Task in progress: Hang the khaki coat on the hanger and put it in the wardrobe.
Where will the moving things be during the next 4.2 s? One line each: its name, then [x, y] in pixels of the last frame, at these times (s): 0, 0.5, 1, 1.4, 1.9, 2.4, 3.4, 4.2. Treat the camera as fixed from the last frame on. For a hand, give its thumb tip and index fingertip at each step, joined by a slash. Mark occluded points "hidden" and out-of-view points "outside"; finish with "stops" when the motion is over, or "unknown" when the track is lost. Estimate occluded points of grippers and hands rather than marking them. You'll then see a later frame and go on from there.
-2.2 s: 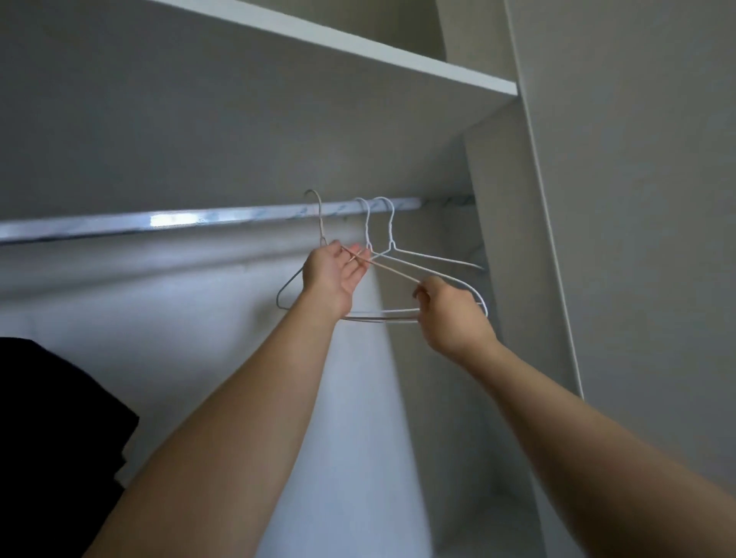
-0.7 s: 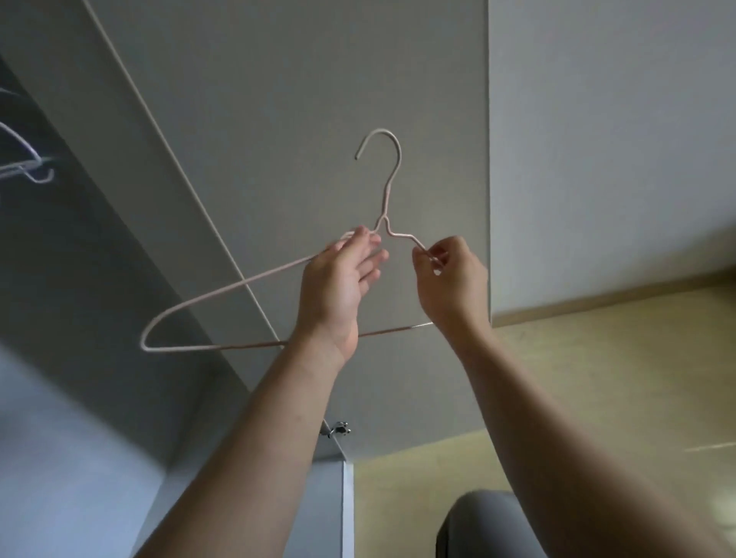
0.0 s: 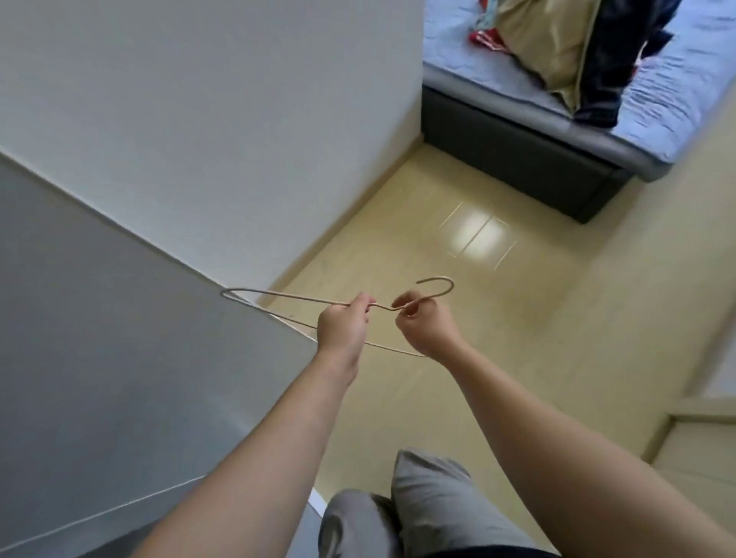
pink wire hanger: [374, 319] [473, 200] [600, 98] outside outside outside outside outside
khaki and black coat: [581, 46] [581, 46] [581, 46] [581, 46] [581, 46] [581, 46] [570, 43] outside
left hand: [368, 298]/[377, 309] [428, 157]/[431, 170] [568, 57]/[576, 67] outside outside outside [621, 28]/[593, 36] outside
right hand: [403, 317]/[391, 311] [511, 212]/[515, 245] [633, 86]/[621, 112] outside outside outside outside outside

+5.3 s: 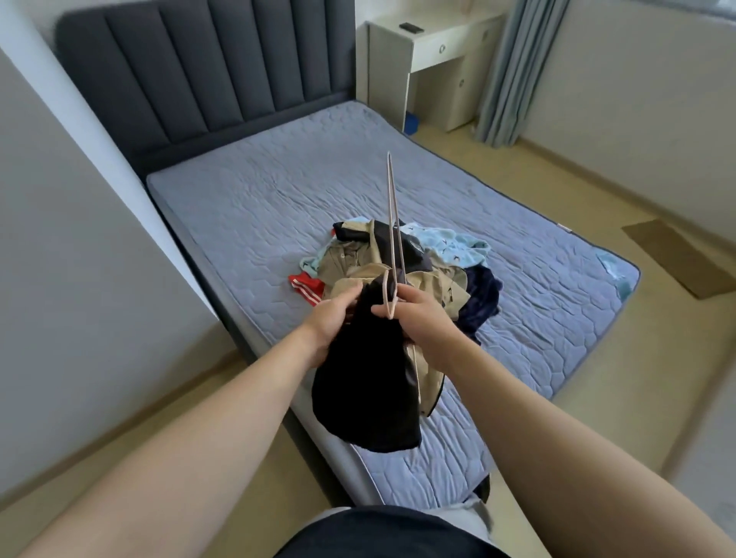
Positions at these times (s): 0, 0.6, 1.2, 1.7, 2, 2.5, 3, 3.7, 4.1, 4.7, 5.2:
pink wire hanger: [396, 270] [401, 290] [425, 275] [404, 261] [376, 228] [339, 252] [363, 267] [343, 290] [354, 229] [338, 226] [314, 267]
khaki and black coat: [377, 334] [370, 336] [322, 308] [303, 322] [296, 339] [322, 351] [322, 351] [285, 334] [286, 321] [320, 354] [295, 385]
left hand: [362, 287]/[377, 303] [350, 332]/[363, 323] [269, 244]/[278, 226] [210, 238]/[216, 229] [193, 295]/[203, 285] [297, 319]/[292, 278] [275, 290]/[288, 298] [209, 212]/[239, 250] [110, 198]/[147, 248] [238, 259]/[227, 288] [218, 268]/[218, 290]
right hand: [373, 312]/[367, 302] [385, 279]/[379, 300] [436, 268]/[409, 292] [354, 277]/[365, 287] [329, 245]/[348, 244] [300, 254]/[331, 258] [344, 259]/[340, 256] [336, 317]/[330, 311] [342, 238]/[338, 238] [353, 250]/[362, 251] [313, 241]/[318, 275]

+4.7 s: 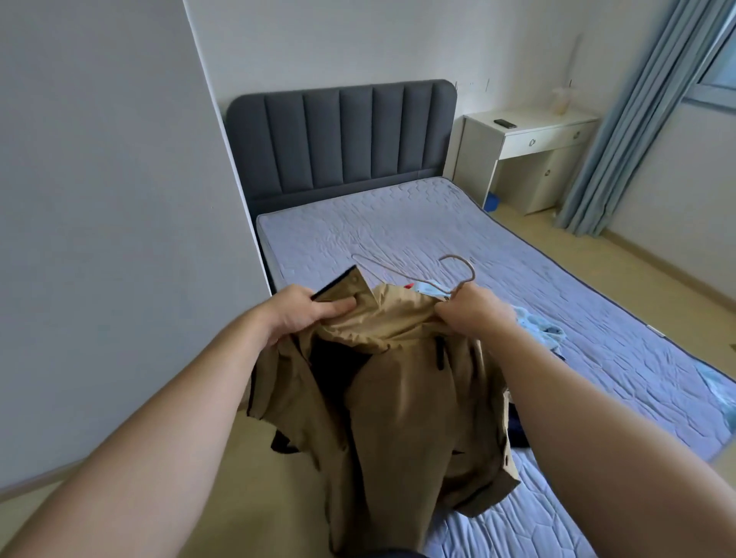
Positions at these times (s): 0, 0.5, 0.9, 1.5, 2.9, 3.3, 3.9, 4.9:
pink wire hanger: [435, 288] [408, 318] [364, 395] [344, 423] [387, 358] [358, 342] [314, 324] [255, 277]
khaki and black coat: [385, 403] [356, 428] [336, 437] [328, 443] [358, 409] [326, 392] [306, 372] [250, 357]
left hand: [358, 300]/[337, 322] [330, 304]/[323, 321] [270, 348]/[262, 356] [277, 355]/[268, 363] [390, 337]/[376, 313] [362, 299]/[339, 302] [301, 279]/[278, 293] [221, 237]/[207, 261]
right hand: [444, 311]/[452, 313] [413, 297]/[408, 326] [359, 345]/[368, 372] [334, 375]/[349, 401] [398, 312]/[377, 329] [372, 393]/[381, 398] [395, 356]/[394, 355] [396, 306]/[389, 311]

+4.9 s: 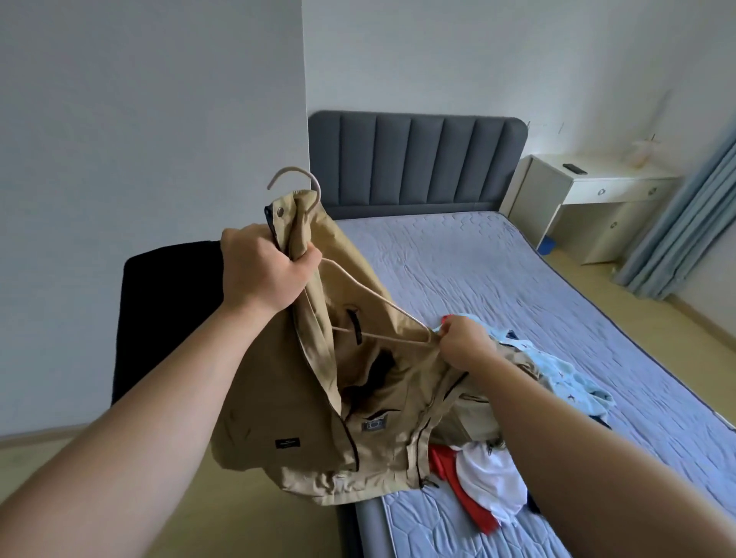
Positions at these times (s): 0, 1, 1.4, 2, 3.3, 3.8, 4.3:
pink wire hanger: [328, 288] [195, 422] outside outside hidden hidden hidden
khaki and black coat: [305, 362] outside outside outside hidden hidden hidden
left hand: [306, 244]/[289, 265] [168, 395]/[102, 466] outside outside unknown
right hand: [449, 340]/[442, 343] [298, 320]/[318, 335] [138, 421]/[162, 439] outside unknown

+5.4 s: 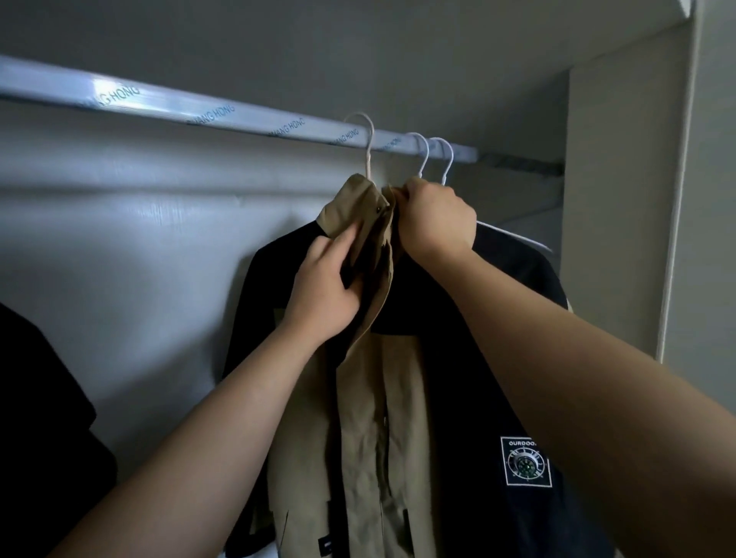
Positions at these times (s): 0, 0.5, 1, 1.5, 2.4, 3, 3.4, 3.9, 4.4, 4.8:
pink wire hanger: [370, 196] [370, 244] [370, 244] [370, 244] hidden hidden hidden hidden hidden hidden
khaki and black coat: [385, 380] [376, 408] [336, 393] [341, 394] [348, 418] [353, 447] [359, 486] [354, 493] [348, 499] [347, 502]
left hand: [358, 273]/[355, 220] [372, 335]/[339, 296] [390, 372]/[371, 335] [389, 371]/[377, 390] [435, 544]/[402, 554] outside outside outside outside outside
right hand: [411, 194]/[411, 208] [423, 260]/[434, 248] [408, 370]/[408, 376] [431, 367]/[431, 367] [453, 531]/[452, 534] outside outside outside outside outside

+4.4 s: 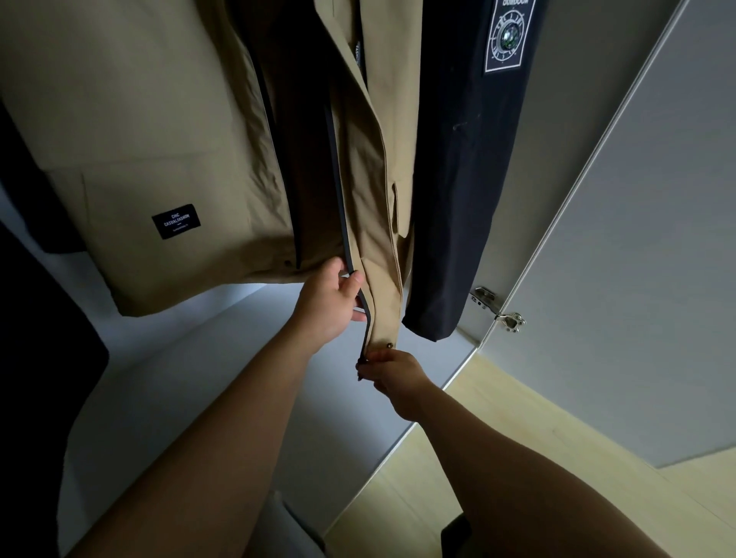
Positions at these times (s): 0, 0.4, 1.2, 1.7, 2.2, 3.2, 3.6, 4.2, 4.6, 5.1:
khaki and black coat: [270, 150] [268, 152] [276, 172] [294, 169] [295, 184] [304, 199] stops
left hand: [358, 271]/[358, 275] [342, 267]/[337, 268] [309, 258]/[305, 259] [275, 254]/[281, 263] [300, 295]/[305, 303] [313, 284]/[316, 295] [311, 283]/[314, 295] [309, 283]/[312, 295] [311, 285]/[308, 307] [306, 290]/[292, 312]
right hand: [360, 373]/[361, 361] [353, 373]/[351, 369] [324, 359]/[318, 361] [350, 345]/[349, 343] [335, 328]/[337, 326] [316, 308]/[313, 307] [317, 305]/[312, 304] stops

